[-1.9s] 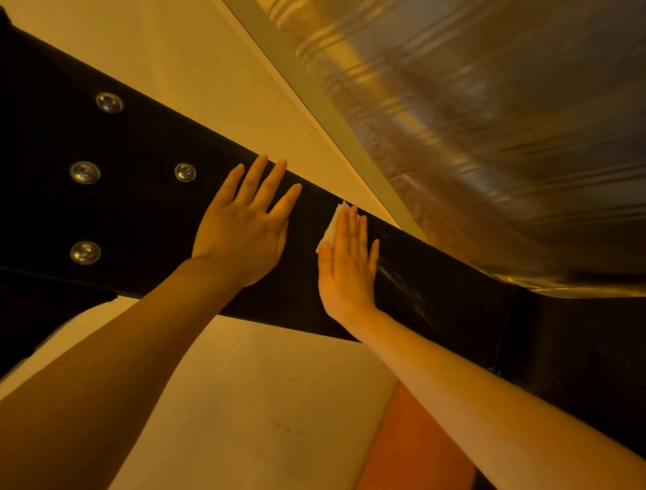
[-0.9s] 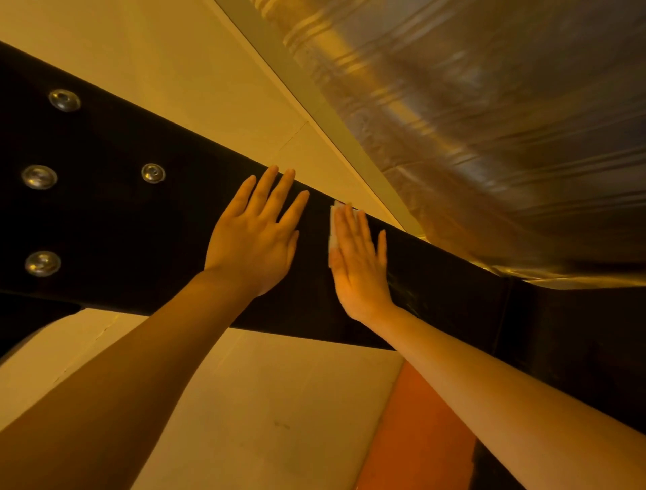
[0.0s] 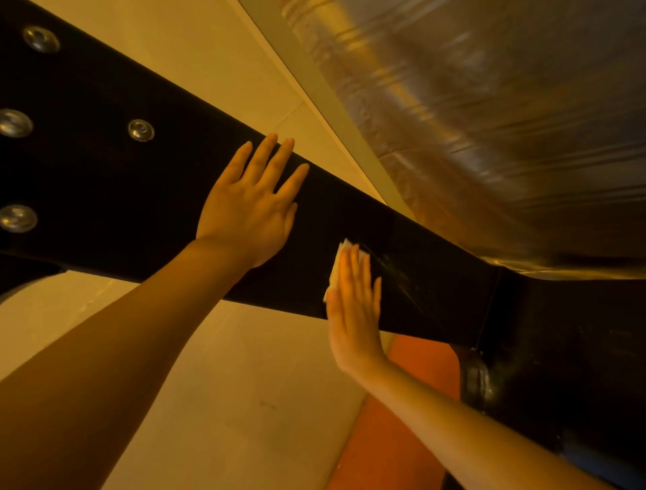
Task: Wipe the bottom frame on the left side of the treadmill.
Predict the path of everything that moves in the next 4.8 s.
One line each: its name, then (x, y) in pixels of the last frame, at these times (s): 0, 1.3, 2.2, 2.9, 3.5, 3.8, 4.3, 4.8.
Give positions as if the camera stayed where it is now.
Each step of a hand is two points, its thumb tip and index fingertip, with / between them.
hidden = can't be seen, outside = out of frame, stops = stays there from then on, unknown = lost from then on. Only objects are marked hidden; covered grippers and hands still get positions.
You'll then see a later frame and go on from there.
folded white wipe: (342, 270) (352, 251) (366, 247) (362, 284) (359, 253) (388, 281) (385, 270) (383, 283)
left hand: (303, 199)/(307, 152) (325, 264)/(327, 216) (325, 263)/(328, 214) stops
right hand: (334, 288)/(346, 249) (347, 260)/(354, 226) (355, 258)/(368, 228) (351, 301)/(363, 262) (350, 267)/(359, 235) (379, 291)/(390, 261) (374, 279)/(386, 251) (368, 298)/(385, 266)

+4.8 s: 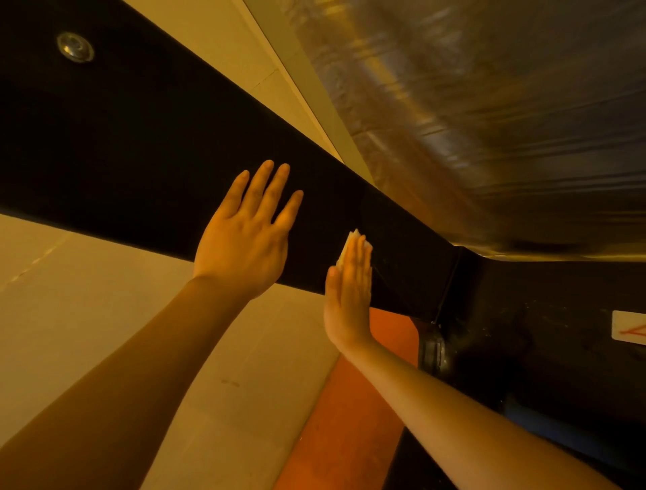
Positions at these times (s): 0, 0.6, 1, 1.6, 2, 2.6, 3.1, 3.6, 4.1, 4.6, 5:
folded white wipe: (351, 253) (332, 274) (353, 237) (361, 217) (363, 194) (369, 208) (375, 218) (385, 216) (387, 212) (374, 261) (364, 272)
left hand: (296, 227)/(302, 174) (297, 227)/(303, 175) (304, 225)/(309, 174) (338, 210)/(345, 167) (338, 210)/(346, 168) (337, 209)/(346, 166) (360, 223)/(368, 185) (363, 221)/(371, 184) (364, 222)/(371, 185) (361, 223)/(370, 187) (351, 246)/(361, 208)
right hand: (336, 266)/(354, 237) (316, 293)/(336, 257) (340, 247)/(357, 221) (353, 227)/(367, 200) (353, 201)/(372, 178) (360, 216)/(377, 194) (365, 224)/(385, 205) (377, 221)/(394, 200) (379, 217)/(396, 196) (372, 271)/(384, 248) (360, 284)/(373, 257)

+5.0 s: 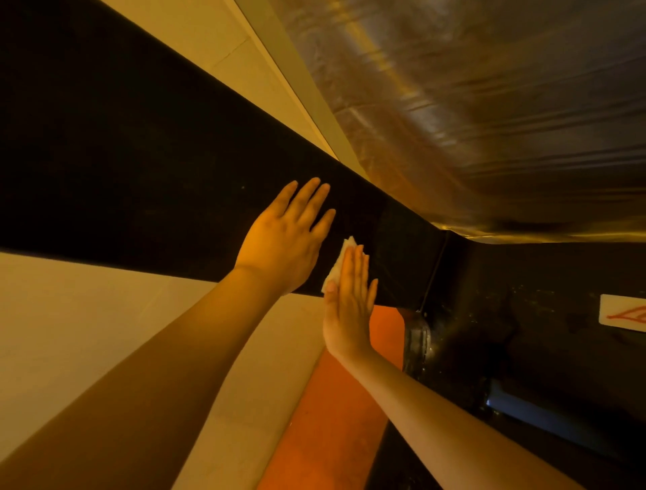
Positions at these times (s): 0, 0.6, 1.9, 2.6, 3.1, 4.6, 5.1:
folded white wipe: (341, 266) (353, 269) (353, 275) (353, 265) (298, 220) (343, 252) (363, 245)
left hand: (325, 238)/(336, 195) (325, 238)/(336, 197) (343, 248)/(347, 212) (339, 247)/(348, 211) (233, 160)/(239, 103) (339, 231)/(349, 188) (350, 236)/(357, 202)
right hand: (336, 280)/(352, 248) (344, 277)/(363, 244) (340, 270)/(359, 237) (343, 277)/(359, 242) (287, 234)/(298, 191) (339, 265)/(353, 233) (359, 256)/(371, 230)

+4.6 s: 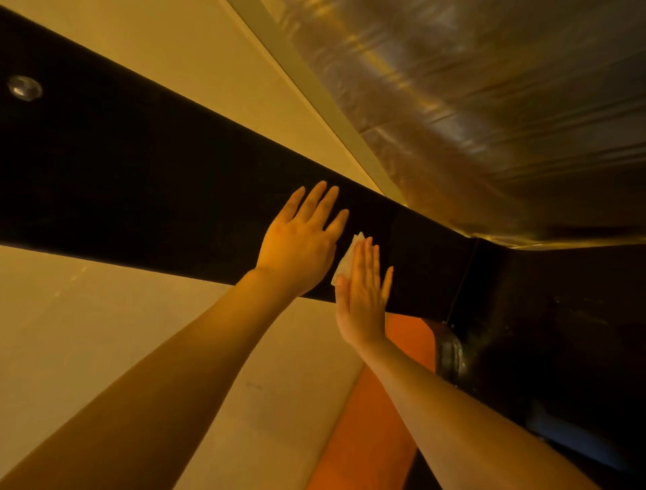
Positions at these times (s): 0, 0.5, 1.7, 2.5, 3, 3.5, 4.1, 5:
folded white wipe: (350, 260) (370, 253) (402, 232) (402, 240) (390, 275) (368, 294) (392, 285) (411, 262)
left hand: (340, 238)/(349, 199) (355, 244)/(363, 212) (369, 238)/(377, 205) (370, 239)/(377, 204) (369, 243)/(376, 209) (368, 262)/(376, 227) (367, 267)/(380, 233) (386, 260)/(395, 230)
right hand: (344, 271)/(362, 241) (364, 262)/(380, 238) (394, 239)/(409, 216) (392, 247)/(409, 227) (381, 285)/(398, 262) (358, 309)/(375, 278) (384, 296)/(399, 269) (400, 269)/(419, 250)

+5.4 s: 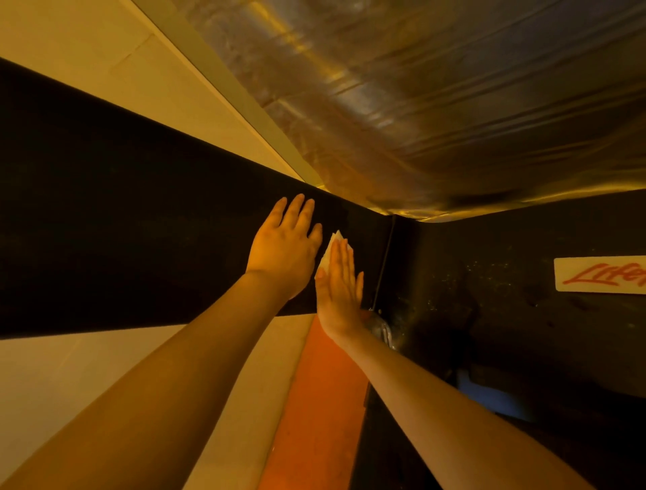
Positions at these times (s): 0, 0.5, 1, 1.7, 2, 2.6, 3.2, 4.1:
folded white wipe: (332, 255) (334, 231) (345, 219) (361, 215) (362, 224) (365, 217) (343, 266) (366, 257)
left hand: (318, 249)/(322, 213) (323, 237)/(328, 203) (324, 238)/(328, 204) (325, 238)/(330, 203) (328, 242)/(331, 204) (333, 259)/(334, 205) (331, 254)/(333, 206) (322, 247)/(329, 206)
right hand: (325, 267)/(338, 236) (325, 246)/(336, 217) (335, 228)/(348, 204) (352, 224)/(364, 202) (354, 231)/(365, 209) (358, 225)/(368, 204) (339, 278)/(346, 248) (358, 265)/(368, 246)

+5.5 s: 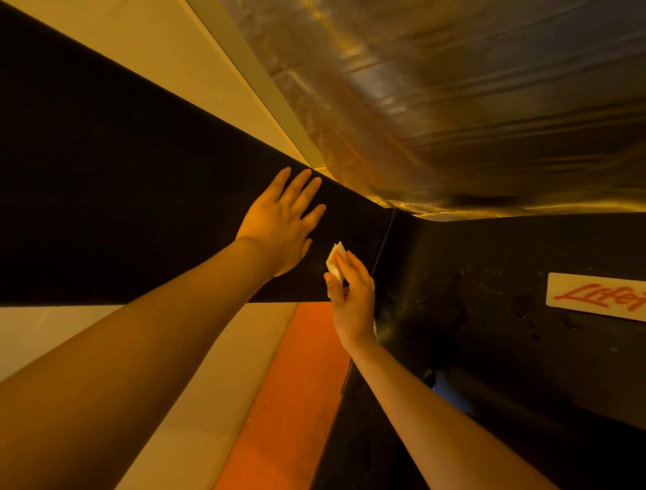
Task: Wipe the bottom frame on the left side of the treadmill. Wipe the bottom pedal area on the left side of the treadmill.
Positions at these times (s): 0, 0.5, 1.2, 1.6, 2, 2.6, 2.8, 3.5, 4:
folded white wipe: (337, 262) (408, 268) (444, 262) (447, 290) (450, 287) (450, 281) (452, 265) (461, 241) (453, 247)
left hand: (317, 236)/(329, 195) (373, 273)/(372, 237) (405, 274)/(398, 247) (420, 269)/(416, 247) (463, 299)/(458, 269) (465, 294)/(455, 260) (465, 276)/(460, 247) (475, 252)/(469, 225) (468, 257)/(461, 230)
right hand: (328, 270)/(335, 252) (408, 283)/(401, 263) (449, 278)/(440, 264) (459, 290)/(468, 265) (497, 307)/(515, 269) (489, 295)/(512, 262) stops

